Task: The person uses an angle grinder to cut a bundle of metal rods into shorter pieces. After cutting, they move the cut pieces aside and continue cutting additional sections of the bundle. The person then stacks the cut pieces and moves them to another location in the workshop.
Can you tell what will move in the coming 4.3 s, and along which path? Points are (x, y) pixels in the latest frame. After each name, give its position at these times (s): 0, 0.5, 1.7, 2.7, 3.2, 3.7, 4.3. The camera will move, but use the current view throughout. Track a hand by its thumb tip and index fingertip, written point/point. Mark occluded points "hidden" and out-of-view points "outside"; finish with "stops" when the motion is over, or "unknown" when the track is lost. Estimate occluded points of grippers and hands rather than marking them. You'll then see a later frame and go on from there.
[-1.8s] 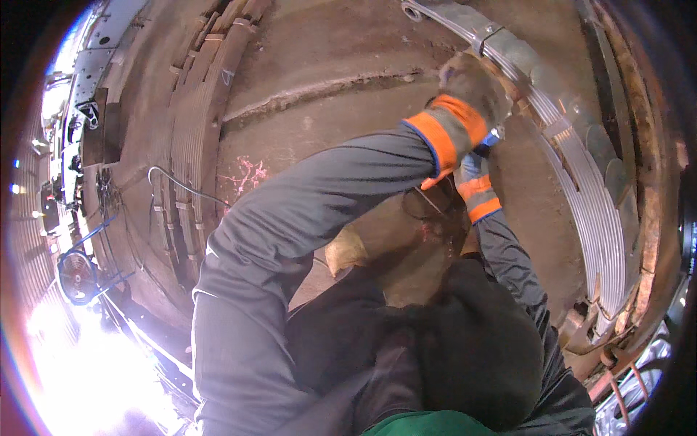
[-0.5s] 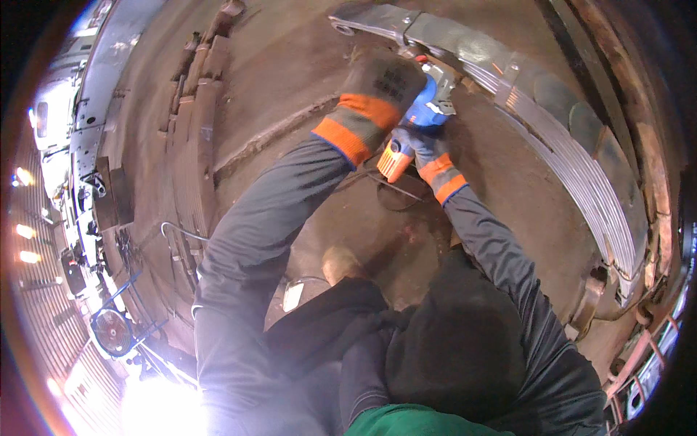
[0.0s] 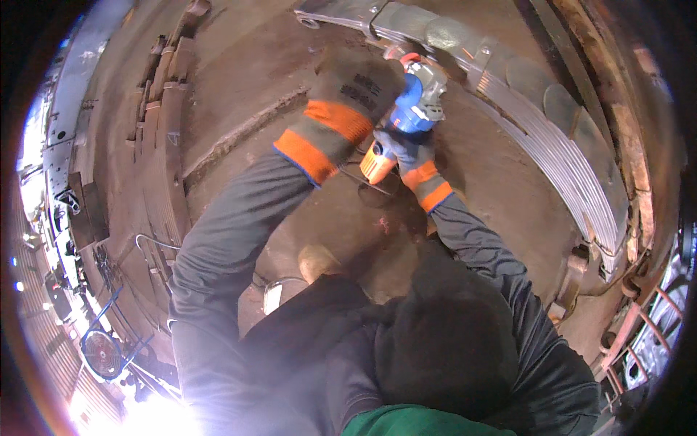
blue and orange angle grinder: (407, 118) (455, 170) (455, 159) (459, 161) (462, 160) (458, 164) (479, 166)
left hand: (382, 84)/(377, 79) (447, 140)/(445, 130) (461, 137)/(458, 135) (468, 130)/(458, 124) (472, 130)/(458, 126) (476, 132)/(456, 122) (486, 139)/(483, 128)
right hand: (378, 130)/(389, 119) (426, 166)/(443, 152) (413, 153)/(423, 142) (424, 157)/(436, 144) (427, 160)/(437, 147) (427, 163)/(440, 148) (441, 161)/(455, 143)

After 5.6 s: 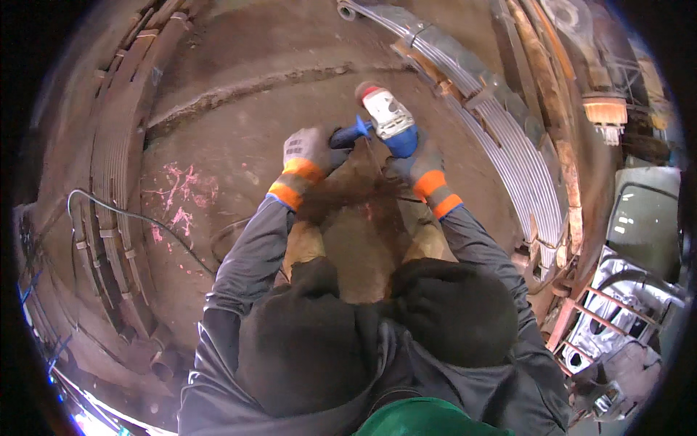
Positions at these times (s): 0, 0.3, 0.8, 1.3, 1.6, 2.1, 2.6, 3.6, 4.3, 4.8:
blue and orange angle grinder: (401, 141) (413, 145) (440, 135) (429, 117) (434, 114) (431, 120) (443, 133) (448, 151) (437, 106) (417, 100)
left hand: (351, 148)/(341, 137) (360, 156)/(347, 143) (396, 134)/(392, 119) (389, 124)/(378, 114) (395, 123)/(380, 111) (395, 128)/(383, 116) (410, 136)/(400, 125) (412, 153)/(404, 141) (396, 110)/(382, 98) (381, 110)/(365, 101)
right hand: (391, 161)/(406, 133) (405, 161)/(416, 133) (432, 152)/(446, 136) (438, 137)/(448, 121) (440, 137)/(451, 120) (433, 147)/(445, 126) (440, 151)/(458, 135) (445, 171)/(457, 155) (435, 130)/(450, 112) (425, 126)/(435, 107)

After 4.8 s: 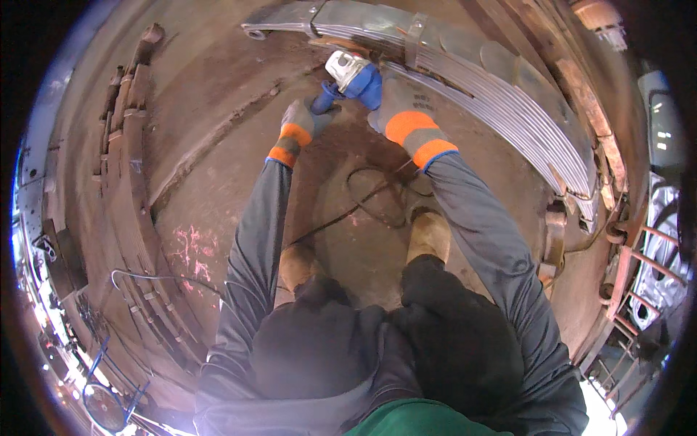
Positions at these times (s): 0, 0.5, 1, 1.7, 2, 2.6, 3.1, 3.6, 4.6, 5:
blue and orange angle grinder: (365, 86) (361, 72) (344, 60) (331, 89) (366, 78) (341, 59) (327, 70) (323, 74) (313, 58) (313, 113)
left hand: (336, 112)/(322, 108) (328, 99)/(316, 94) (313, 93)/(303, 91) (304, 117)/(297, 111) (330, 102)/(320, 95) (314, 91)/(301, 90) (310, 99)/(305, 94) (300, 104)/(294, 100) (295, 91)/(288, 89) (269, 185)/(237, 172)
right hand: (377, 114)/(383, 87) (374, 100)/(384, 73) (360, 84)/(367, 69) (346, 113)/(350, 98) (375, 105)/(380, 80) (359, 80)/(363, 64) (345, 85)/(350, 65) (335, 92)/(342, 70) (331, 72)/(335, 59) (321, 144)/(329, 116)

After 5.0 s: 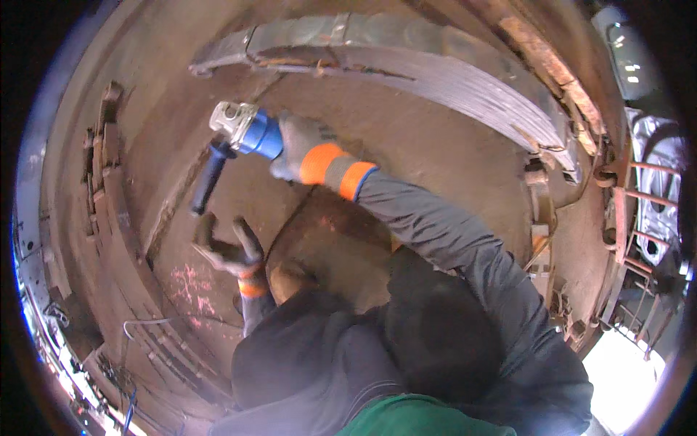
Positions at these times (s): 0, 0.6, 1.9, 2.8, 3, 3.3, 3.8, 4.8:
blue and orange angle grinder: (265, 136) (309, 124) (429, 185) (490, 202) (489, 206) (501, 185) (491, 178) (464, 191)
left hand: (240, 212)/(209, 207) (325, 234)/(300, 194) (391, 258)/(395, 222) (423, 266)/(438, 233) (433, 225)/(439, 202) (435, 202)/(433, 190) (434, 218)/(437, 205) (439, 236)/(439, 205)
right hand: (279, 163)/(281, 135) (302, 170)/(311, 131) (420, 210)/(439, 173) (486, 216)/(487, 196) (473, 211)/(481, 193) (485, 191)/(497, 186) (477, 185)/(491, 178) (442, 201)/(441, 174)

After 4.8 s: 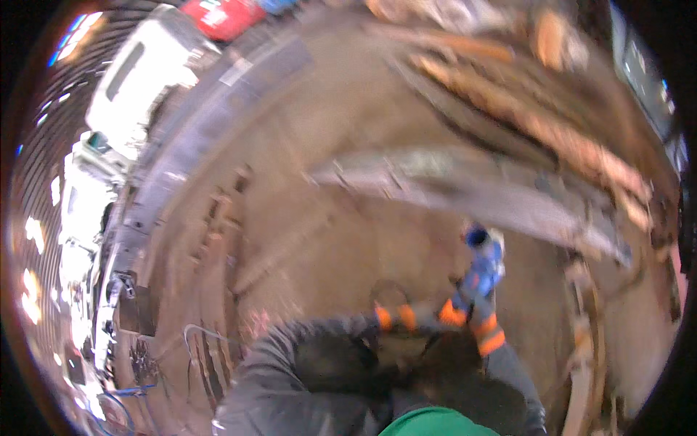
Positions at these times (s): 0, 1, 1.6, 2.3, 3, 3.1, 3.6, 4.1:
blue and orange angle grinder: (479, 278) (257, 277) stops
grey steel leaf spring bundle: (474, 191) (474, 191) (465, 187) (464, 262) (460, 285) (460, 288) (463, 287) (473, 282)
left hand: (449, 311)/(455, 289) (275, 296)/(256, 294) (308, 233)/(288, 220) (431, 145)/(418, 135) (424, 145)/(404, 150) (425, 146)/(410, 152) (427, 157)/(427, 162) (426, 158)/(427, 161)
right hand: (462, 289)/(467, 269) (448, 292)/(452, 269) (519, 187)/(527, 169) (541, 188)/(544, 192) (545, 186)/(543, 189) (548, 189)/(545, 190) (550, 193)/(548, 193) (553, 194)/(551, 194)

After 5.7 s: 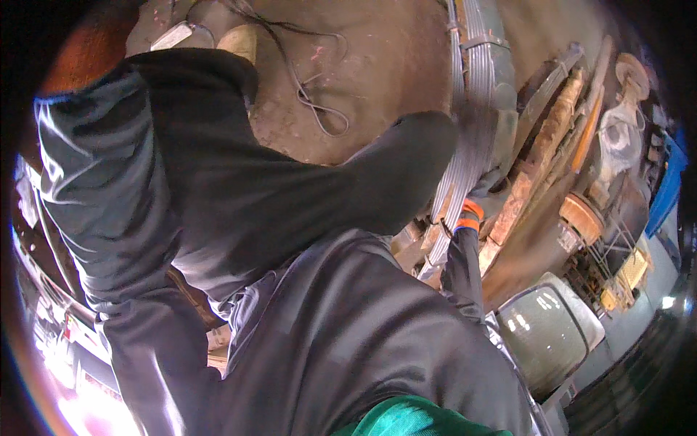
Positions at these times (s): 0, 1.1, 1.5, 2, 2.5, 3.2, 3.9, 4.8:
grey steel leaf spring bundle: (481, 120) (484, 129) (486, 152) (492, 146) (480, 153) (520, 158) (501, 167) (485, 139)
left hand: outside (409, 12)/outside (486, 130)/(502, 119) (512, 140)/(528, 129) (490, 105)/(505, 93) (539, 113)/(557, 104) (506, 96)/(529, 88) (483, 230)/(492, 232)
right hand: (496, 170)/(504, 178) (485, 165)/(497, 175) (486, 161)/(501, 172) (485, 163)/(498, 172) (480, 163)/(487, 173) (521, 193)/(528, 204) (477, 243)/(481, 246) (450, 276)/(444, 277)

